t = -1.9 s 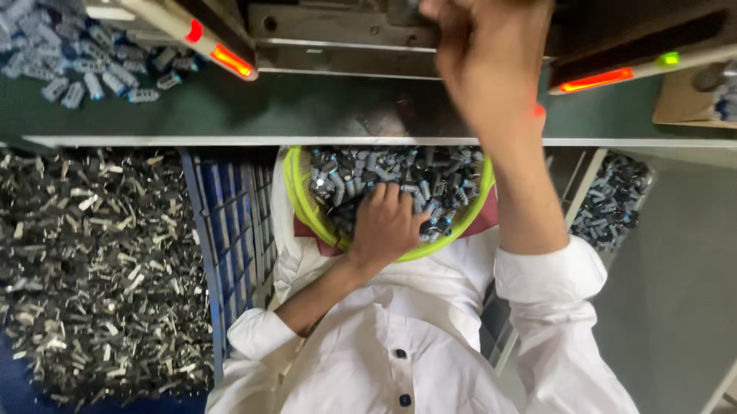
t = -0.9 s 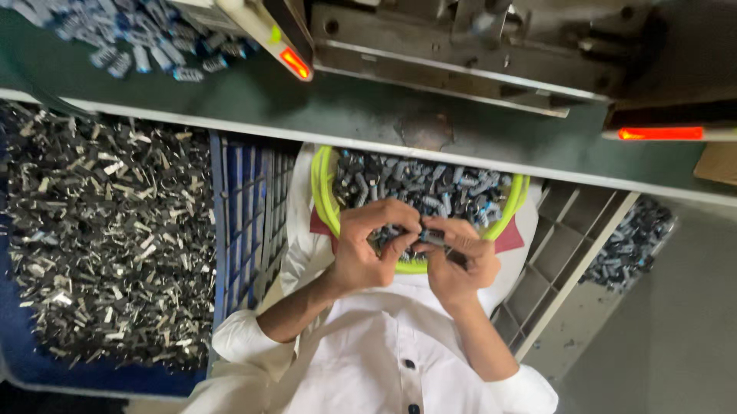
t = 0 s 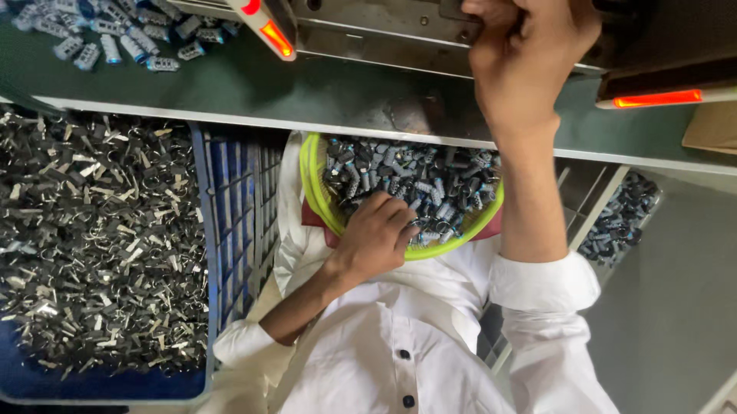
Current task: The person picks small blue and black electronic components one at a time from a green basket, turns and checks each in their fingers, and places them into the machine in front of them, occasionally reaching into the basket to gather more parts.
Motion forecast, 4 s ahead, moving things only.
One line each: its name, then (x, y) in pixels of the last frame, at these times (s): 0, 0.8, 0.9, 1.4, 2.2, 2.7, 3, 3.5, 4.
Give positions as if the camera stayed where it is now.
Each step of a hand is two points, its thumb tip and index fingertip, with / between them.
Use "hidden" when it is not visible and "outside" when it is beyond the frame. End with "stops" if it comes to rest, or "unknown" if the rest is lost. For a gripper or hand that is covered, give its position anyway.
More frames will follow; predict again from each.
small grey component with blue cap: hidden hidden hidden (415, 213) (446, 201) (460, 162) outside outside hidden
left hand: (416, 230)/(414, 220) (422, 227)/(428, 212) (418, 230)/(425, 214) (397, 237)/(413, 230) (388, 237)/(391, 229) (346, 232)/(362, 238) (355, 229)/(365, 235) (347, 212)/(355, 207) (372, 208)/(378, 197)
right hand: (498, 2)/outside (458, 211)/(458, 201) (452, 212)/(452, 203) (416, 216)/(418, 195) (442, 204)/(455, 191) (472, 152)/(490, 159) outside (386, 193)/(385, 168) (414, 192)/(421, 178)

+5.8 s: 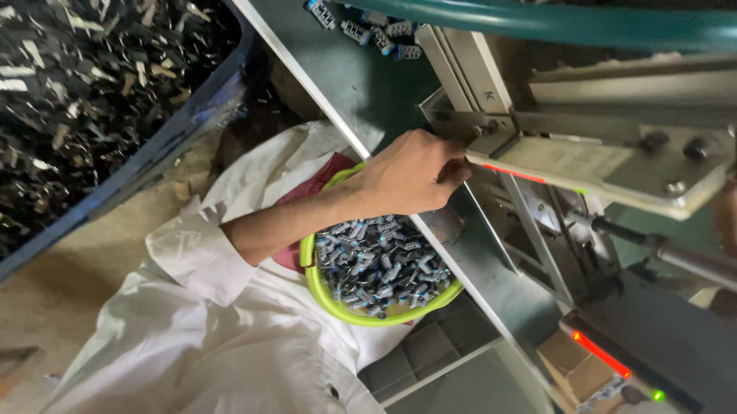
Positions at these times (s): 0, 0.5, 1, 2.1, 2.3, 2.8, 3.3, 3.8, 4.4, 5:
small grey component with blue cap: hidden hidden hidden (402, 319) (390, 332) (385, 344) (405, 350) (395, 355) (385, 348) (385, 338)
left hand: (465, 176)/(457, 166) (464, 179)/(458, 165) (463, 178)/(453, 169) outside (390, 235)/(389, 228) (379, 358)/(403, 355) (386, 372)/(382, 363) (393, 366)/(376, 355) (367, 366)/(367, 349) (368, 351)/(370, 343)

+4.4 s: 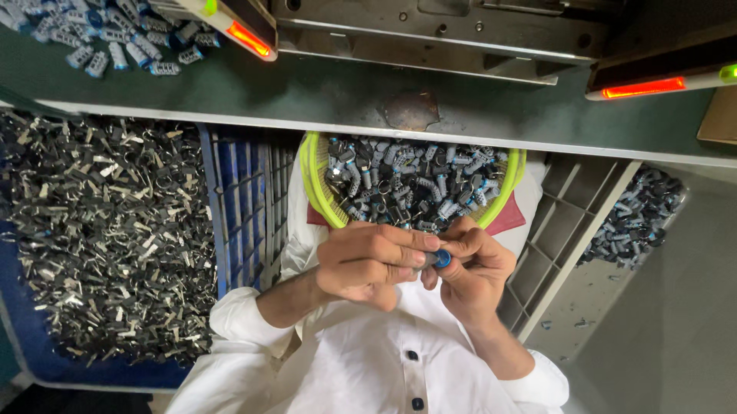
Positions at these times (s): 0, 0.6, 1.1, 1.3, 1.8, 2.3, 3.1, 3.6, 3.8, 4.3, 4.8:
small grey component with blue cap: (441, 259) (436, 250) (437, 250) (434, 261) (437, 250) outside hidden hidden hidden hidden hidden
small grey component with blue cap: hidden hidden hidden hidden hidden hidden hidden hidden (425, 194) (438, 205) (439, 206)
left hand: (414, 285)/(404, 270) (415, 271)/(403, 263) (419, 261)/(404, 268) (410, 270)/(390, 274) (382, 267)/(365, 268) outside (277, 109)/(198, 89) (396, 201)/(399, 197) (425, 209)/(426, 189) (404, 210)/(414, 205) (383, 230)/(402, 230)
right hand: (450, 262)/(446, 255) (442, 253)/(440, 249) (442, 255)/(442, 250) (443, 265)/(438, 259) (442, 247)/(443, 244) (452, 58)/(472, 24) (439, 211)/(426, 190) (458, 190)/(450, 176) (469, 185)/(466, 177) (446, 204)/(460, 196) (439, 202)/(450, 193)

